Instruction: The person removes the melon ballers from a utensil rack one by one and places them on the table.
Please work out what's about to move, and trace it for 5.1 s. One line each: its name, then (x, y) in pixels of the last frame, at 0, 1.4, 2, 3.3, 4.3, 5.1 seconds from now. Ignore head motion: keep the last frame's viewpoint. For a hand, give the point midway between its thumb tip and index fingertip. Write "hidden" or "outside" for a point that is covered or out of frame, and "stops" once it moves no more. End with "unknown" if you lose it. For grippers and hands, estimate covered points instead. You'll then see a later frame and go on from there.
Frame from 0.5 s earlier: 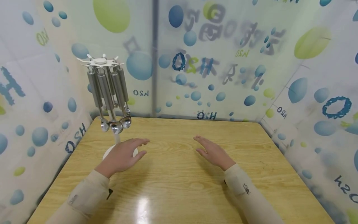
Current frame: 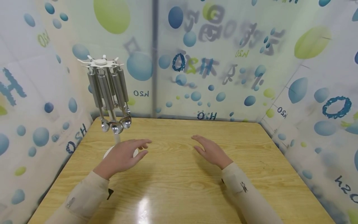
left hand: (146, 147) (121, 131) (103, 120) (73, 58) (88, 62) (89, 62)
right hand: (190, 142) (175, 132) (164, 126) (154, 126) (145, 124) (127, 107)

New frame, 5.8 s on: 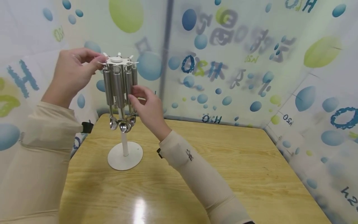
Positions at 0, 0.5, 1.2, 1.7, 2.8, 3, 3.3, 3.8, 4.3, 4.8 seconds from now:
large steel melon baller: (130, 95) (129, 95) (131, 96) (133, 96) (158, 114) (162, 119) (169, 122) (175, 127) (168, 136) (159, 145)
right hand: (127, 91) (125, 83) (128, 82) (129, 83) (155, 99) (159, 104) (165, 109) (172, 115) (165, 123) (156, 132)

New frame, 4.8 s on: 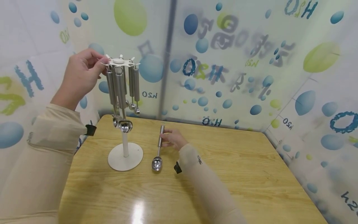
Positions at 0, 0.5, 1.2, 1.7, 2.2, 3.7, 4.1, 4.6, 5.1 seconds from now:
large steel melon baller: (160, 146) (153, 152) (150, 157) stops
right hand: (157, 134) (151, 141) (147, 147) (152, 143) (151, 125) (116, 86) stops

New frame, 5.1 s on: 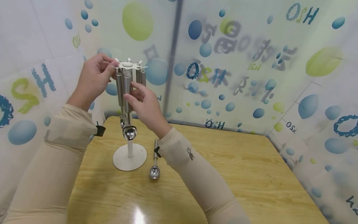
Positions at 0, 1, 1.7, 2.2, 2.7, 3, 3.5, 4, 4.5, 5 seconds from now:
large steel melon baller: (128, 105) (128, 107) (141, 115) (147, 118) (152, 123) (154, 124) (158, 129) (163, 135) (167, 142) (167, 148)
right hand: (123, 88) (123, 92) (136, 100) (143, 103) (147, 107) (150, 109) (154, 114) (160, 119) (163, 127) (164, 134)

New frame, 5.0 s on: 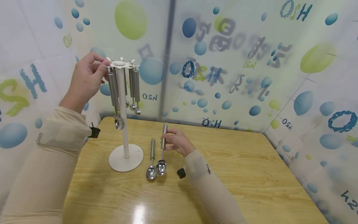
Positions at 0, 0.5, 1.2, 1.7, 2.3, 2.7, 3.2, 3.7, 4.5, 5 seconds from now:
large steel melon baller: (163, 147) (164, 153) (159, 158) (158, 157) (157, 157) (161, 163) stops
right hand: (160, 133) (161, 139) (160, 145) (158, 148) (159, 150) (162, 148) (163, 140) (158, 132) (151, 121) (141, 110)

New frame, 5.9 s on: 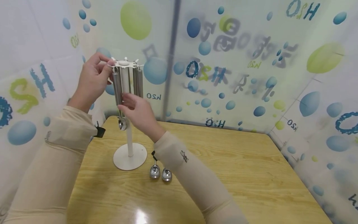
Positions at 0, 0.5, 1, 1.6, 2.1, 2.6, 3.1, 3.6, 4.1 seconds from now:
large steel melon baller: (118, 100) (116, 99) (115, 101) (111, 105) (124, 112) (132, 116) (140, 117) (147, 120) (151, 122)
right hand: (116, 99) (112, 94) (111, 92) (107, 98) (121, 103) (129, 107) (136, 108) (144, 111) (148, 113)

